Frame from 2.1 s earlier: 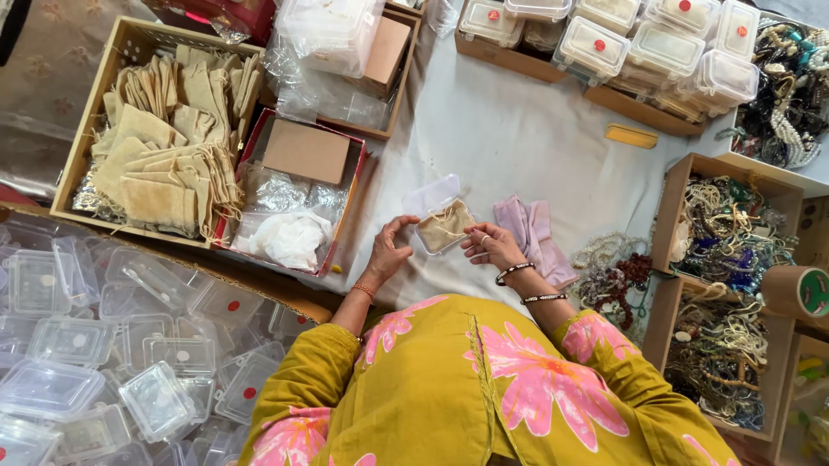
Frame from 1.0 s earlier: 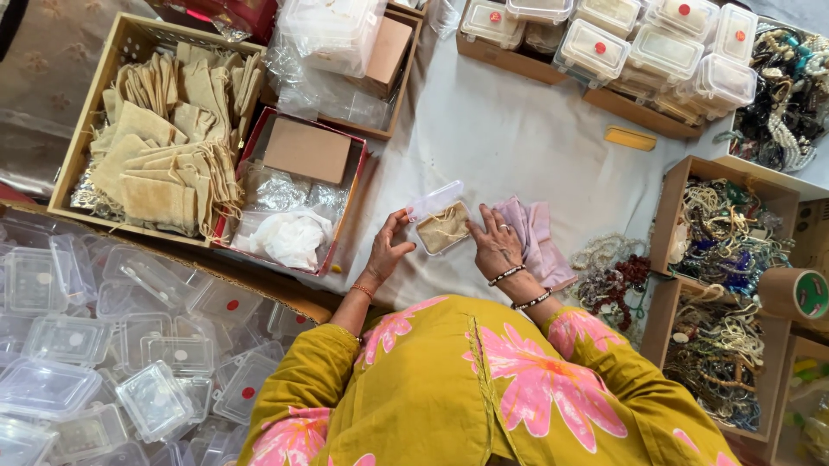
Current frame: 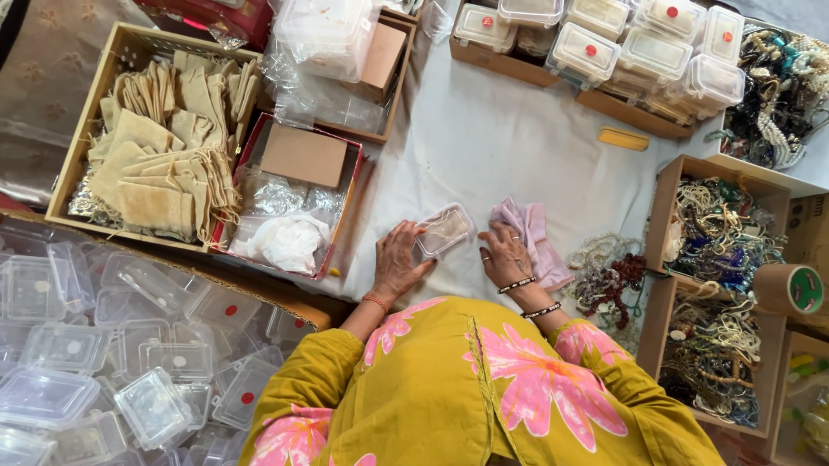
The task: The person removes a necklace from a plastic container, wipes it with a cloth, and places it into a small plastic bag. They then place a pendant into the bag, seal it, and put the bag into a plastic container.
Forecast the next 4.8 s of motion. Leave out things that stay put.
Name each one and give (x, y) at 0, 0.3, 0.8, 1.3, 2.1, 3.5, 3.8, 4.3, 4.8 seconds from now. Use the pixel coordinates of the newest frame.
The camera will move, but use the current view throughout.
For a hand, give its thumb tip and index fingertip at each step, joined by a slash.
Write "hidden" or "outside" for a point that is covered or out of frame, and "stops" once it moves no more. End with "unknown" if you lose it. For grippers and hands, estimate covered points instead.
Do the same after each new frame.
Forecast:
clear plastic container with beige pouch: (443, 232) (441, 227) (437, 253) (440, 267) (497, 247) (610, 9) stops
pink cloth: (534, 241) (534, 241) (534, 241) (534, 241) (534, 241) (551, 255) (557, 259) stops
white bead necklace: (596, 249) (596, 249) (596, 249) (596, 249) (596, 249) (596, 249) (596, 249) (590, 257) (622, 215)
left hand: (432, 261)/(422, 229) (433, 254)/(419, 225) (414, 248)/(423, 240) (430, 261)/(436, 252) (448, 247)/(438, 219) (455, 254)/(454, 231) stops
right hand: (483, 252)/(481, 236) (482, 249)/(484, 219) (459, 264)/(461, 235) (462, 272)/(460, 245) (525, 265)/(540, 243) (522, 302)/(519, 268) (533, 304)/(526, 275) (627, 256)/(628, 243) (680, 189)/(669, 192)

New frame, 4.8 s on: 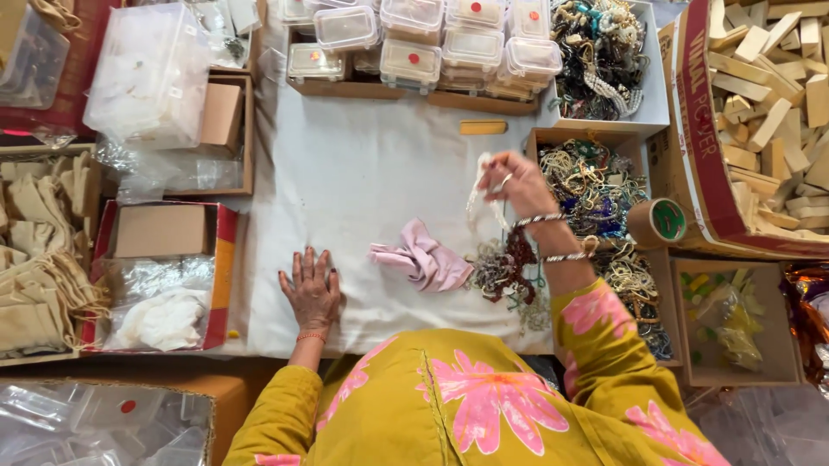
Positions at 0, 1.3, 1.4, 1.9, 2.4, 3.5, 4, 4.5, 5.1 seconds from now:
pink cloth: (424, 258) (404, 256) (405, 254) (422, 253) (422, 253) (348, 238) (396, 212) (352, 246) (428, 213)
white bead necklace: (481, 198) (349, 191) (349, 192) (353, 234) (398, 232) (415, 216) (382, 241) (420, 221) (385, 243)
left hand: (333, 273)/(325, 252) (340, 266)/(340, 253) (336, 273)/(337, 262) (330, 314)/(325, 308) (330, 297)/(337, 270) (338, 275)/(342, 251) (336, 274)/(337, 260) (336, 281)/(340, 266) (338, 274)/(340, 261)
right hand: (492, 164)/(485, 169) (392, 283)/(386, 262) (391, 284)/(386, 261) (357, 242)/(343, 228) (452, 206)/(446, 187) (360, 240)/(345, 226) (399, 236)/(401, 211) (359, 267)/(342, 250) (442, 216)/(437, 208)

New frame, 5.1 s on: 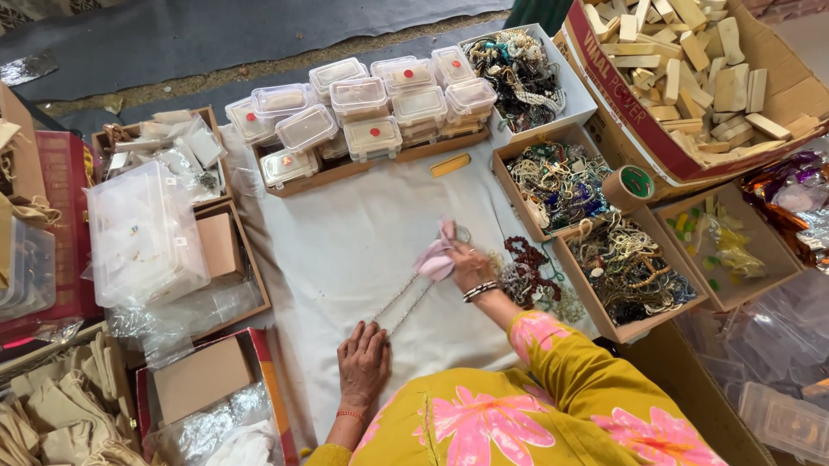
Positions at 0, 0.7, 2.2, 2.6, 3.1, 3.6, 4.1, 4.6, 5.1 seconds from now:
pink cloth: (438, 255) (423, 245) (458, 242) (370, 291) (433, 250) (458, 260) (367, 297) (453, 236) (426, 258)
white bead necklace: (407, 298) (406, 296) (420, 288) (430, 274) (410, 303) (414, 298) (432, 280) (419, 293) (408, 303)
right hand: (452, 253)/(444, 247) (453, 252)/(446, 235) (478, 258)/(464, 248) (395, 317)/(370, 311) (457, 259)/(441, 245) (479, 263)/(468, 257) (395, 319)/(371, 315) (465, 260)/(450, 240) (457, 269)/(440, 257)

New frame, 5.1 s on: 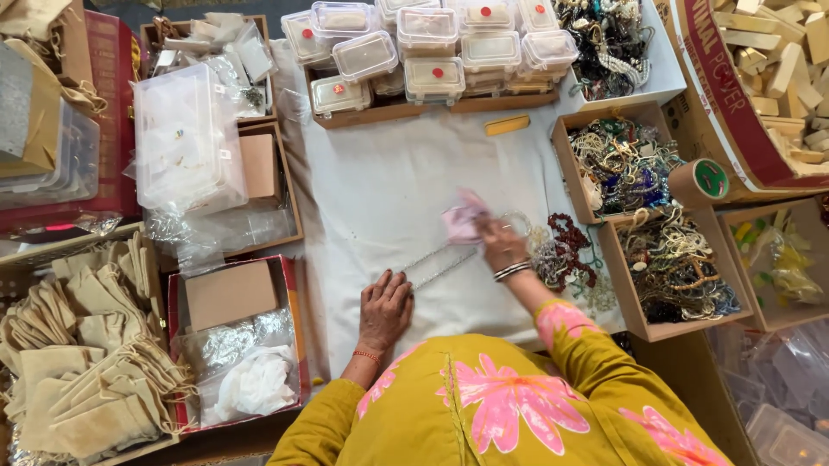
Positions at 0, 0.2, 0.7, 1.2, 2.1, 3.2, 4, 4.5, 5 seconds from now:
pink cloth: (465, 217) (507, 208) (451, 245) (424, 245) (432, 258) (439, 283) (430, 270) (441, 235) (482, 218)
white bead necklace: (444, 260) (457, 256) (476, 242) (478, 238) (473, 241) (468, 240) (471, 239) (466, 242) (455, 253)
right hand: (495, 234)/(480, 219) (524, 226)/(516, 205) (475, 257)/(464, 246) (439, 267)/(423, 255) (445, 273)/(427, 264) (445, 308)/(444, 282) (449, 276)/(432, 267) (460, 238)/(449, 225) (504, 224)/(489, 209)

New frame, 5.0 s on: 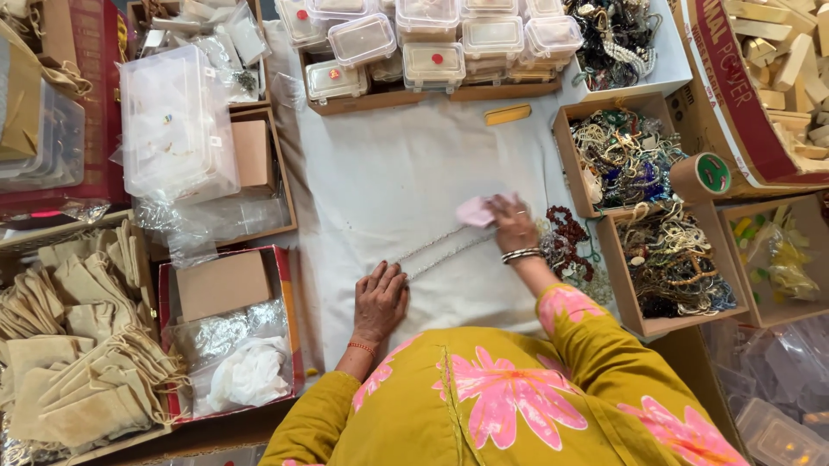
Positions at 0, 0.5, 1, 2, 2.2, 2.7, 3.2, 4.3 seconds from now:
pink cloth: (479, 210) (403, 262) (477, 220) (413, 256) (427, 251) (461, 223) (454, 229) (464, 233)
white bead necklace: (451, 246) (468, 232) (450, 247) (467, 227) (469, 227) (445, 246) stops
right hand: (502, 217)/(487, 201) (424, 262)/(409, 256) (491, 219)/(483, 210) (433, 253)/(419, 246) (441, 248)/(429, 235) (468, 220)/(464, 217) (468, 225)/(453, 213) (480, 232)/(469, 226)

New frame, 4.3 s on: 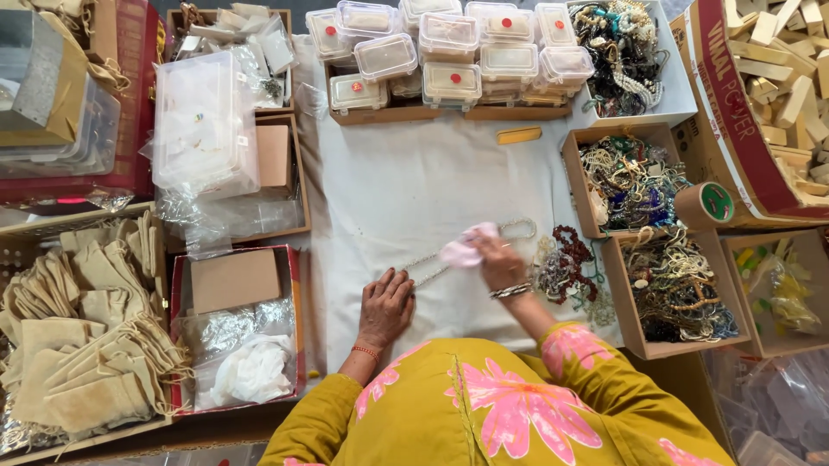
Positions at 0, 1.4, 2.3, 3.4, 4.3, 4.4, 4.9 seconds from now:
pink cloth: (468, 246) (500, 245) (503, 258) (489, 293) (518, 317) stops
white bead necklace: (447, 260) (465, 250) (464, 252) (467, 261) (503, 256) (497, 263) (469, 315)
left hand: (410, 296)/(411, 282) (410, 297)/(411, 282) (411, 297)/(411, 283) (410, 286)/(411, 282) (429, 323)/(429, 325) (416, 322)/(417, 317) (448, 298)/(468, 295)
right hand: (483, 246)/(473, 239) (507, 241)/(503, 232) (516, 258)/(506, 251) (502, 285)/(491, 264) (583, 158)/(576, 175) (564, 170)/(560, 183) (482, 321)/(481, 322)

